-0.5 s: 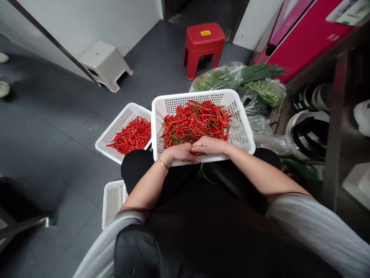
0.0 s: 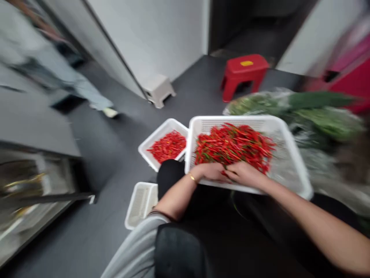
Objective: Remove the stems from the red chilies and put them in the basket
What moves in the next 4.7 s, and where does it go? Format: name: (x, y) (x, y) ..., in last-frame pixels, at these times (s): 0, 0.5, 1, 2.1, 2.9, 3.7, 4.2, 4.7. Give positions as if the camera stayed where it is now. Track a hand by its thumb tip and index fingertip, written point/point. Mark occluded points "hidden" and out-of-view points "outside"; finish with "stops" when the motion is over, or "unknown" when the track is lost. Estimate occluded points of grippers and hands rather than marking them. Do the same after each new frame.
handful of red chilies: (223, 172) (227, 170) (218, 153) (220, 152) (221, 155) (221, 153) (224, 152) (224, 153)
red chili with green stem: hidden hidden (253, 145) (223, 148) hidden hidden hidden hidden
left hand: (232, 184)/(222, 180) (232, 180)/(227, 180) (233, 161)/(225, 160) (234, 157)/(228, 155) (229, 150)/(226, 151) (231, 158)/(228, 157) (235, 159)/(227, 155) (228, 159)/(227, 155)
right hand: (224, 168)/(233, 175) (230, 162)/(238, 177) (242, 156)/(246, 148) (226, 147)/(225, 150) (230, 141)/(229, 143) (228, 149)/(230, 153) (230, 148)/(235, 151) (227, 155)/(234, 161)

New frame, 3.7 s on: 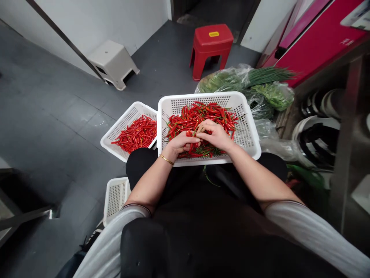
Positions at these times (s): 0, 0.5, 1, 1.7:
right hand: (197, 132)/(199, 136) (200, 131)/(204, 133) (197, 138)/(204, 143) (203, 135)/(198, 133)

